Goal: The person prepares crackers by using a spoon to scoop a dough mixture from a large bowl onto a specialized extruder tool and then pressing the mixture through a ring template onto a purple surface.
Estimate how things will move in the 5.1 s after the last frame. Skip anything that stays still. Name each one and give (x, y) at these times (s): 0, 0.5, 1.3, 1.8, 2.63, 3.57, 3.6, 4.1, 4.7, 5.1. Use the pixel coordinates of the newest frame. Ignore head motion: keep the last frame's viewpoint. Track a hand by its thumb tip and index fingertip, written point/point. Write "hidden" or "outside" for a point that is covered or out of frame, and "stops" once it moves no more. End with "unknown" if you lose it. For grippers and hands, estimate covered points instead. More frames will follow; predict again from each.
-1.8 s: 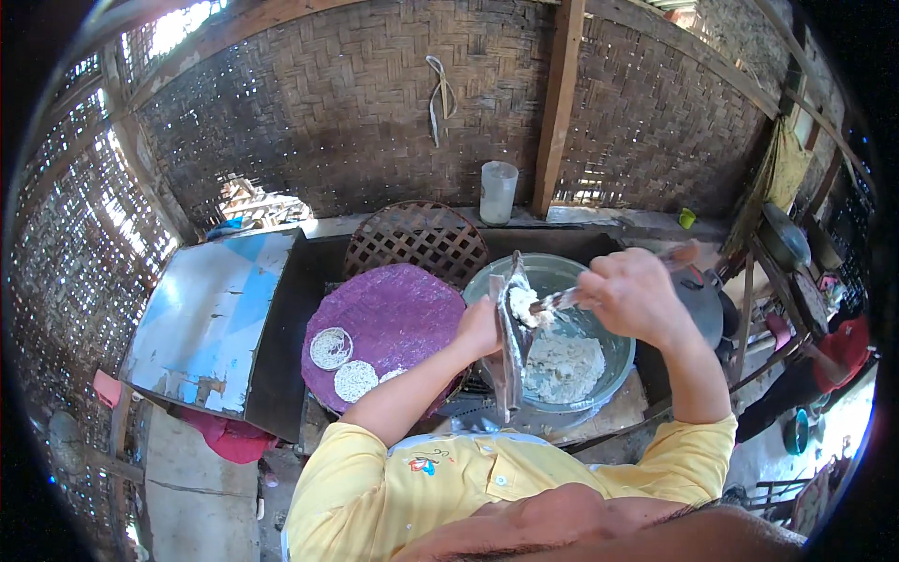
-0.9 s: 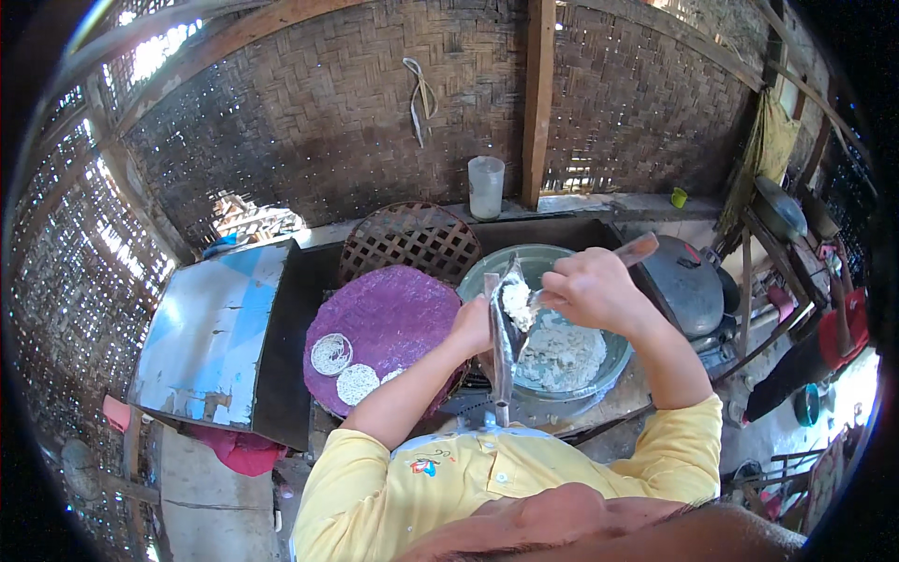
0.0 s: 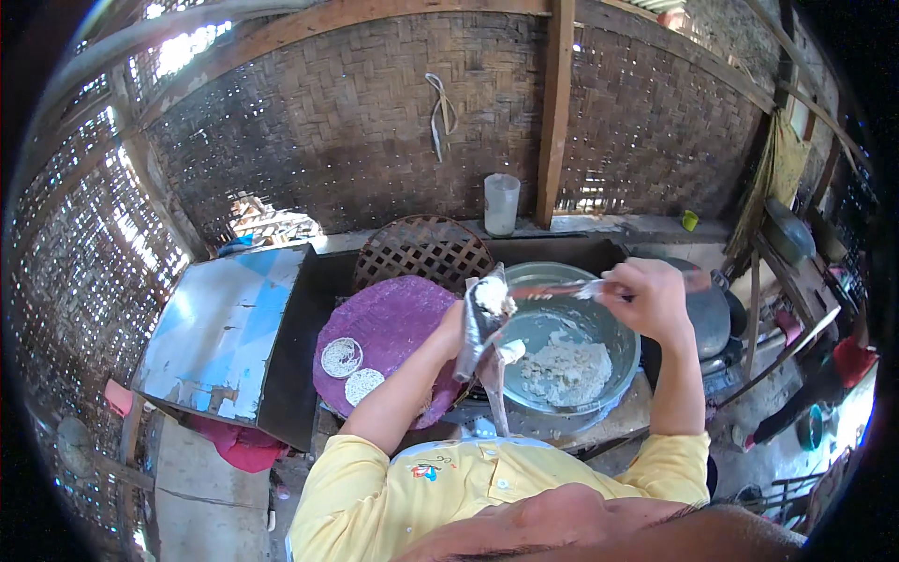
wooden spatula: (596, 288) (564, 321) (602, 284) (561, 311) (566, 334) (535, 350) (535, 351) (625, 388) stops
dark extruder barrel with handles: (479, 318) (466, 316) (483, 323) (503, 333) (490, 309) (421, 279) (417, 278) (391, 287) (392, 388) (377, 364)
wooden extruder plunger: (494, 370) (493, 363) (492, 370) (498, 380) (511, 348) (454, 343) (449, 342) (445, 342) (482, 335) (408, 337)
left hand: (499, 315)/(501, 303) (496, 320)/(498, 292) (495, 311)/(497, 310) (510, 326)/(504, 317) (490, 298)/(493, 296) (423, 305)/(430, 300) (420, 304)/(427, 299) (395, 313)/(399, 304) (409, 392)/(393, 344) (402, 375)/(389, 341)
right hand: (597, 297)/(607, 288) (571, 327)/(583, 321) (608, 288)/(620, 286) (570, 314)/(577, 307) (555, 337)/(564, 333) (528, 350)/(534, 343) (532, 354)/(537, 346) (562, 351)/(542, 340) (503, 326)/(454, 318) (437, 393)/(411, 329)

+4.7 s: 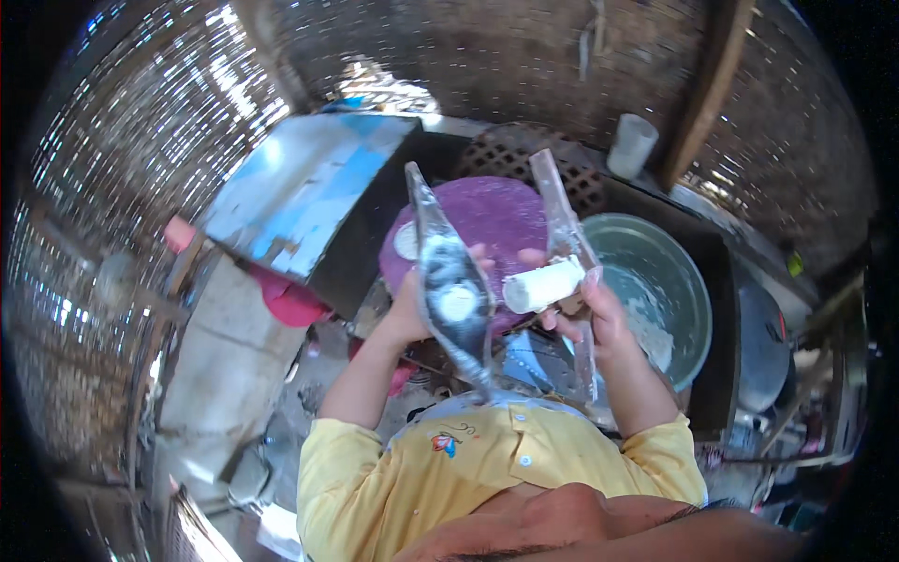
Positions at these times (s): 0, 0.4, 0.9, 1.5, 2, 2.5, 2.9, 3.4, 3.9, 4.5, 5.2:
dark extruder barrel with handles: (454, 292) (447, 261) (434, 233) (426, 208) (418, 186) (418, 206) (427, 213) (437, 228) (432, 226) (378, 235) (359, 257)
wooden extruder plunger: (570, 274) (491, 245) (460, 202) (341, 223) (471, 165) (449, 155) (455, 181) (462, 203) (451, 205) (356, 215) (326, 240)
white ring template: (407, 240) (407, 240) (407, 240) (407, 240) (407, 240) (407, 240) (407, 240) (407, 240) (407, 240) (407, 240) (431, 247)
left hand: (470, 303)/(471, 246) (469, 281)/(469, 241) (450, 249)/(450, 224) (359, 201)/(354, 181) (402, 204)/(409, 141) (364, 145)/(393, 81) (368, 135)/(398, 128) (374, 152)/(398, 150) (378, 150)/(397, 150) (385, 212)/(381, 200) (368, 228)/(356, 227)
right hand: (597, 275)/(547, 243) (499, 316)/(498, 238) (471, 267)/(490, 212) (459, 231)/(462, 231) (476, 249)/(465, 237) (535, 197)/(482, 239) (495, 202)/(485, 231) (509, 236)/(510, 247) (485, 236)/(493, 254) (439, 258)/(433, 210) (464, 249)/(460, 237)

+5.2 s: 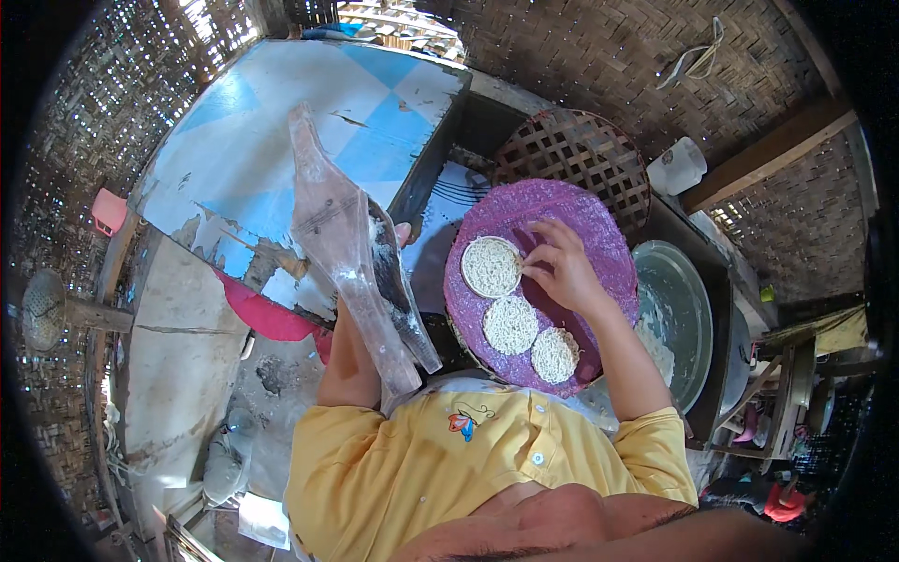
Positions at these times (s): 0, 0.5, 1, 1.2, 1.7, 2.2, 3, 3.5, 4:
dark extruder barrel with handles: (388, 270) (368, 262) (368, 260) (369, 255) (365, 263) (361, 253) (380, 255) stops
wooden extruder plunger: (337, 242) (321, 236) (319, 231) (319, 226) (315, 236) (313, 224) (333, 223) stops
white ring template: (492, 267) (489, 266) (488, 266) (488, 266) (488, 266) (488, 266) (490, 266) (493, 261) (524, 256)
left hand: (402, 229)/(382, 225) (395, 227)/(379, 225) (393, 226)/(382, 224) (393, 224)/(380, 219) (391, 227)/(372, 216) (384, 224)/(367, 213) (396, 225)/(374, 213) stops
right hand: (529, 273)/(526, 257) (526, 270)/(519, 249) (526, 264)/(527, 257) (526, 262)/(527, 255) (682, 351)/(684, 346) (550, 282)/(552, 277) (517, 252)/(531, 250) (524, 250)/(531, 250) (555, 254)/(562, 256)

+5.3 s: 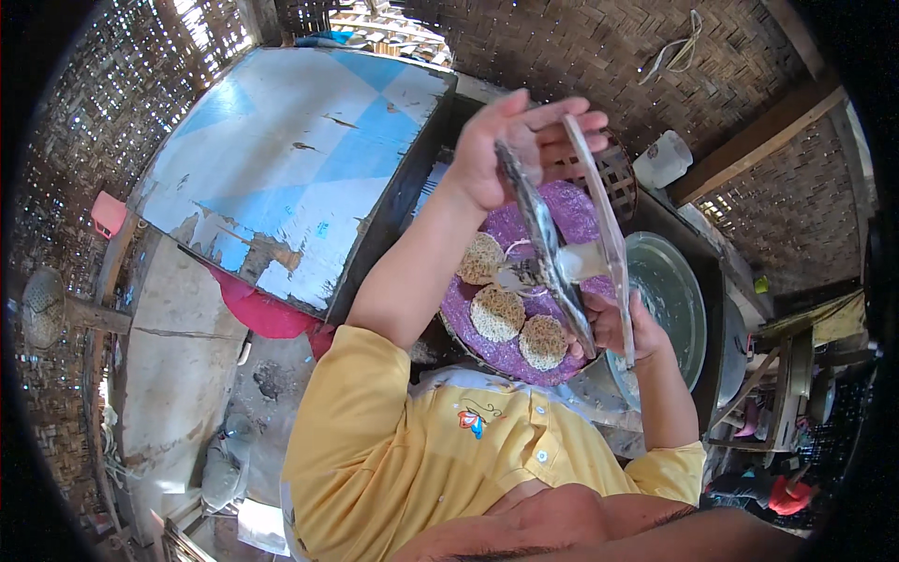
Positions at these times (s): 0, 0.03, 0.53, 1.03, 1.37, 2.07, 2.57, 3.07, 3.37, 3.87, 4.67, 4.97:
dark extruder barrel with handles: (545, 253) (550, 252) (555, 267) (566, 241) (564, 256) (578, 233) (398, 251) (362, 246) stops
wooden extruder plunger: (605, 246) (611, 244) (593, 250) (579, 218) (580, 245) (604, 225) (362, 226) (331, 223) stops
left hand: (523, 101)/(579, 105) (531, 98)/(586, 109) (499, 123)/(540, 137) (492, 105)/(529, 122) (498, 131)/(529, 151) (511, 119)/(557, 150) (381, 196)/(393, 188) (350, 205)/(350, 209) (359, 209)/(356, 218) (372, 213)/(357, 215) stops
right hand: (639, 287)/(572, 296) (643, 284)/(575, 298) (622, 273)/(594, 294) (610, 256)/(598, 279) (610, 282)/(601, 303) (622, 276)/(611, 265) (560, 263)/(563, 257) (562, 262)/(567, 262) (555, 264)/(560, 263) (570, 284)/(564, 278) (557, 270)/(563, 271) (562, 268)/(569, 270)

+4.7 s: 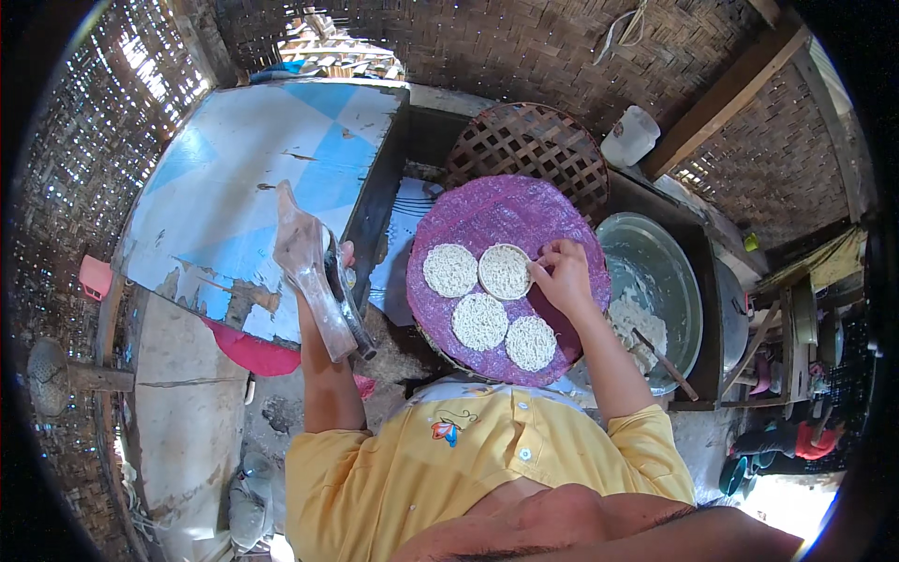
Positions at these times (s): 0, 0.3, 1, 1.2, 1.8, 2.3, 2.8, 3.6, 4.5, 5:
wooden spatula: (664, 362) (664, 362) (664, 362) (664, 362) (664, 362) (664, 362) (664, 362) (664, 362) (691, 339) (656, 341)
dark extruder barrel with handles: (334, 274) (334, 275) (327, 278) (324, 279) (322, 269) (318, 263) (614, 318) (640, 315) (617, 287) (594, 324)
wooden extruder plunger: (302, 256) (302, 257) (294, 258) (293, 256) (294, 246) (291, 246) (660, 339) (736, 338) (648, 314) (632, 338)
white ring template: (506, 271) (513, 269) (570, 298) (568, 306) (505, 318) stops
left hand: (343, 243)/(330, 243) (341, 246)/(328, 243) (339, 250)/(320, 234) (340, 249)/(322, 232) (326, 241)/(307, 225) (340, 246)/(317, 227) (596, 334)/(588, 329) (656, 324)/(656, 281) (628, 282)/(625, 275) (607, 337)/(597, 310)
right hand: (536, 268)/(543, 267) (541, 265)/(548, 265) (600, 299)/(605, 298) (592, 310)/(599, 309) (605, 300)/(601, 309) (542, 389)/(533, 388) (652, 344)/(683, 287) (762, 364)/(773, 365) (685, 350)/(684, 350) (653, 347)/(650, 348)

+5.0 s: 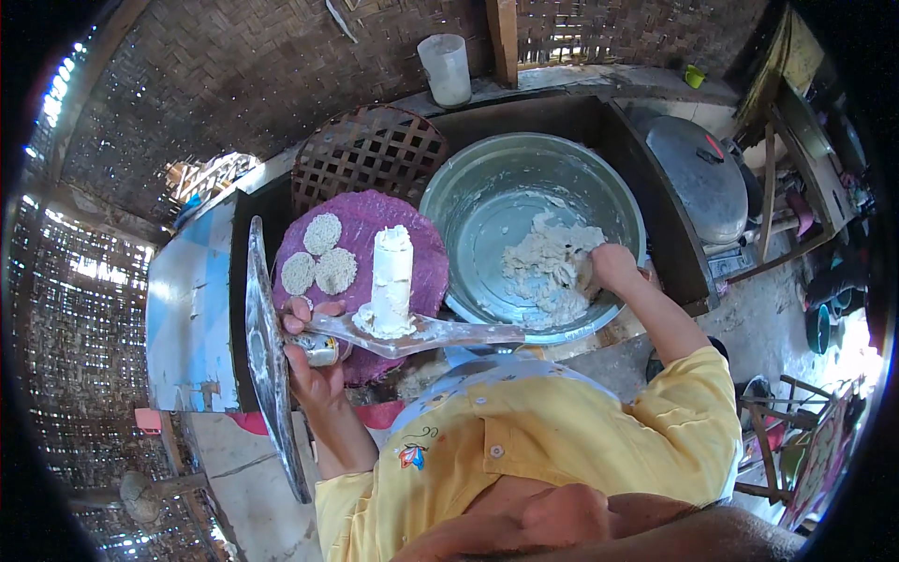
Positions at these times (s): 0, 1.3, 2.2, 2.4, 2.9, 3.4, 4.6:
wooden spatula: (596, 257) (608, 222) (597, 214) (625, 234) (592, 243) (626, 230) (684, 203)
dark extruder barrel with handles: (267, 351) (450, 251) (467, 262) (448, 255) (466, 272) (454, 265) (438, 255)
wooden extruder plunger: (389, 323) (453, 319) (470, 307) (474, 297) (481, 304) (474, 303) (462, 306)
left hand: (287, 355)/(300, 327) (448, 263)/(439, 240) (478, 248)/(471, 219) (474, 250)/(465, 211) (486, 245)/(473, 215) (482, 245)/(463, 219) (455, 253)/(449, 227)
right hand: (600, 264)/(600, 265) (644, 236)/(626, 214) (610, 207)/(616, 195) (650, 203)/(659, 182) (580, 229)/(595, 218) (619, 220)/(632, 203) (552, 249)/(567, 239)

